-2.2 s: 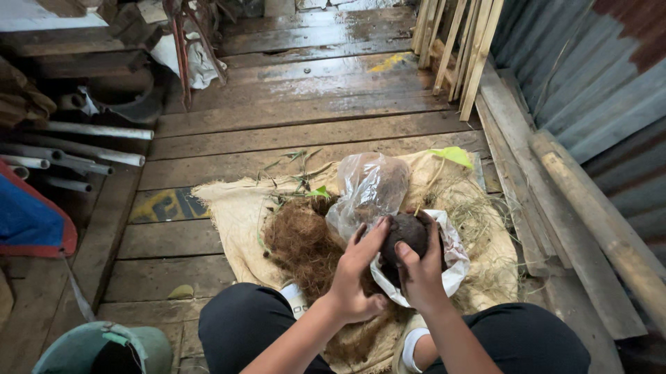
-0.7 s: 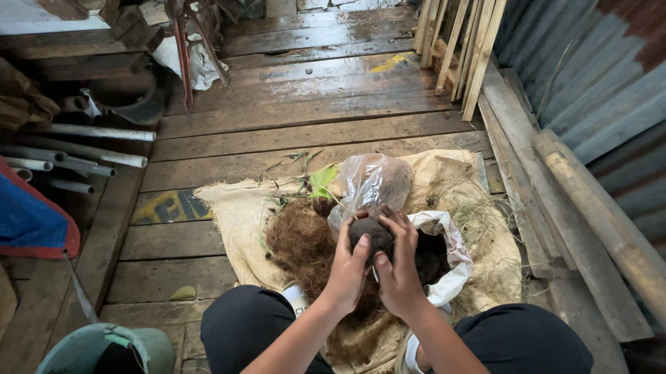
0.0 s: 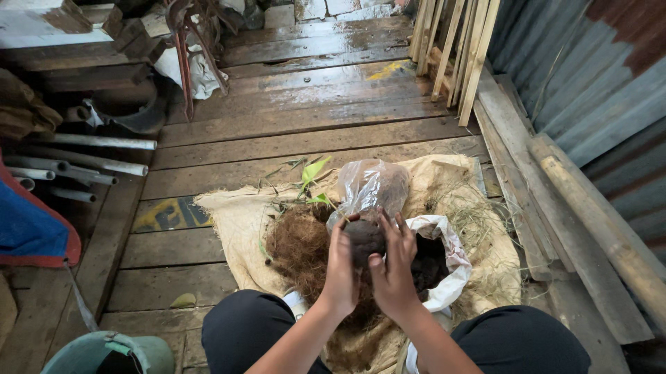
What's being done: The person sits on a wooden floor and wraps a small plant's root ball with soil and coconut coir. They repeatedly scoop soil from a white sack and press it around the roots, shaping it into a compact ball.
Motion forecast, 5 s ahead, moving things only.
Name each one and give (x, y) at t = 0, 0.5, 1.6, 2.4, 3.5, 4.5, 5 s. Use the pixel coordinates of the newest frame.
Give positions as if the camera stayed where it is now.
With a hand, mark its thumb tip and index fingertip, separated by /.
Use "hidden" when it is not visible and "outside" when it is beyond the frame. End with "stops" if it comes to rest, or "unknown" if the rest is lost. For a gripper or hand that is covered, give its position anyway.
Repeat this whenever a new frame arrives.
soil ball with green-leafed seedling: (364, 239) (339, 246) (341, 242) (345, 248) (345, 249) (345, 241) (351, 252)
left hand: (342, 232)/(357, 217) (295, 229)/(340, 222) (297, 221)/(341, 215) (304, 225)/(341, 224) (303, 232)/(337, 232) (308, 229)/(343, 221) (333, 234)/(345, 228)
right hand: (374, 255)/(380, 219) (354, 279)/(350, 231) (338, 268)/(361, 229) (347, 273)/(364, 236) (357, 262)/(367, 251) (353, 269)/(368, 241) (355, 270)/(373, 247)

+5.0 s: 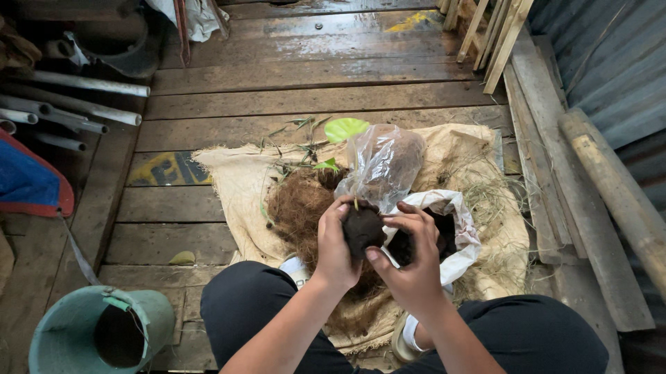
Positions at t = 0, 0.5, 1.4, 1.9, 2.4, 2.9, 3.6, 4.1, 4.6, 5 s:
soil ball with green-leafed seedling: (363, 230) (365, 231) (390, 220) (412, 219) (409, 234) (392, 232) (395, 232) (401, 243) (399, 233) (387, 234)
left hand: (344, 208)/(357, 202) (352, 211)/(364, 209) (370, 211)/(372, 186) (398, 246)/(378, 188) (419, 257)/(397, 206) (406, 253)/(390, 206) (400, 242)/(387, 204) (410, 251)/(400, 212) (397, 241)/(379, 198) (370, 222)/(384, 188)
right hand: (367, 249)/(389, 225) (374, 249)/(371, 222) (418, 222)/(411, 203) (425, 219)/(423, 194) (450, 216)/(439, 183) (434, 233)/(422, 184) (417, 225)/(393, 205) (420, 224)/(400, 212) (429, 227)/(399, 210) (420, 226)/(391, 206)

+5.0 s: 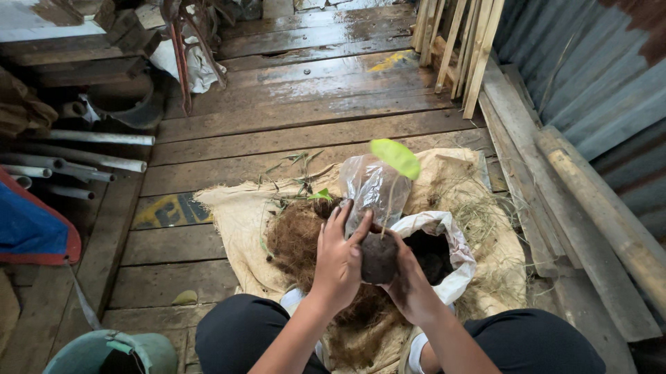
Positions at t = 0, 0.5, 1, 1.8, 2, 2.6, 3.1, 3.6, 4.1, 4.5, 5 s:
soil ball with green-leafed seedling: (378, 257) (399, 254) (382, 247) (388, 249) (386, 247) (385, 247) (392, 243) (394, 241) (397, 242) (400, 247) (404, 250)
left hand: (359, 246)/(371, 214) (370, 241)/(370, 219) (387, 274)/(363, 216) (394, 274)/(377, 237) (393, 268)/(377, 248) (389, 272)/(386, 255) (386, 263)/(366, 225) (390, 270)/(374, 228) (391, 273)/(372, 230) (394, 276)/(386, 242) (397, 276)/(390, 248)
right hand: (407, 247)/(381, 230) (401, 255)/(399, 233) (415, 237)/(386, 224) (415, 237)/(388, 233) (413, 239)/(388, 235) (413, 242)/(390, 223) (409, 240)/(401, 220) (408, 240)/(407, 220) (424, 235)/(404, 221) (421, 241)/(402, 232) (427, 241)/(403, 231)

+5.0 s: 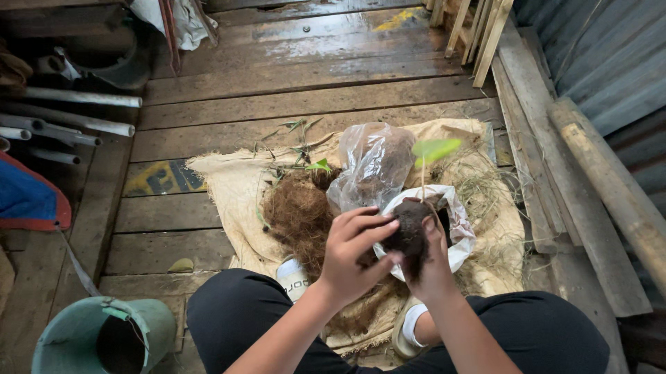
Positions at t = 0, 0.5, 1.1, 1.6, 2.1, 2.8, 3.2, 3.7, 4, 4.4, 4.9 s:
soil ball with green-leafed seedling: (408, 228) (407, 228) (410, 228) (408, 229) (379, 237) (353, 244) (346, 233) (343, 226) stops
handful of dark soil: hidden hidden hidden hidden hidden hidden hidden hidden (422, 227) (435, 215) (465, 202)
left hand: (400, 255)/(394, 225) (393, 248)/(381, 216) (408, 253)/(392, 226) (393, 251)/(384, 227) (381, 229)/(382, 216) (335, 215)/(345, 215) (319, 210)/(336, 211) (323, 204)/(335, 205) (325, 204)/(337, 205) (327, 208)/(339, 208) (323, 208)/(344, 209)
right hand: (434, 218)/(407, 206) (422, 231)/(411, 204) (437, 224)/(416, 205) (423, 228)/(423, 206) (391, 239)/(400, 194) (459, 186)/(456, 178) (418, 260)/(422, 243) (409, 241)/(413, 232) (414, 228)/(420, 220) (426, 217)/(434, 209) (460, 215)/(461, 202)

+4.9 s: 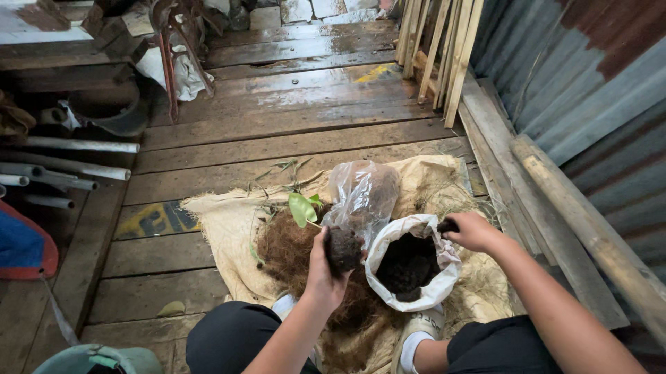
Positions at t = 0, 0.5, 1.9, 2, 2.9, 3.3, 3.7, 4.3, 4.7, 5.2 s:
soil ball with green-leafed seedling: (342, 248) (344, 249) (345, 251) (344, 250) (348, 240) (352, 237) (354, 236) (360, 247) (364, 245) (357, 246)
handful of dark soil: (447, 225) (450, 225) (440, 215) (442, 222) (429, 214) (416, 216) hidden hidden hidden hidden
left hand: (322, 230)/(340, 231) (323, 231)/(340, 231) (324, 231)/(341, 231) (322, 230)/(341, 231) (329, 223)/(343, 222) (329, 225)/(346, 222) (330, 224)/(346, 222) (338, 233)/(359, 230) (345, 239)/(359, 225) (351, 240)/(354, 229)
right hand: (444, 238)/(445, 226) (444, 221)/(442, 224) (439, 201)/(441, 211) (434, 215)/(436, 213) (426, 215)/(423, 204) (411, 215)/(411, 205) (359, 246)/(367, 230) (371, 257)/(361, 241) (378, 256)/(371, 237) (373, 276)/(366, 236)

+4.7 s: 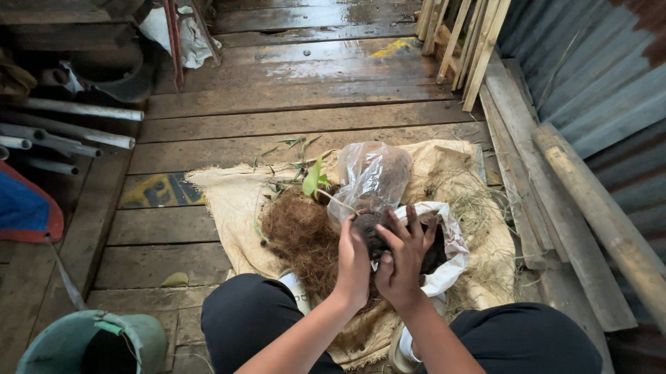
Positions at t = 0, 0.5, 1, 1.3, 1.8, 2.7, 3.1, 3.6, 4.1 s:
left hand: (352, 227)/(367, 212) (358, 228)/(361, 215) (372, 231)/(364, 217) (346, 221)/(360, 207) (359, 228)/(367, 213) (338, 216)/(370, 220) (339, 216)/(366, 217) (349, 213)/(357, 204) (375, 230)/(373, 222)
right hand: (386, 247)/(380, 226) (381, 268)/(375, 225) (383, 274)/(381, 218) (391, 250)/(404, 208) (392, 250)/(415, 211) (378, 238)/(378, 222) (369, 246)/(373, 226) (392, 235)/(388, 219) (400, 244)/(386, 205)

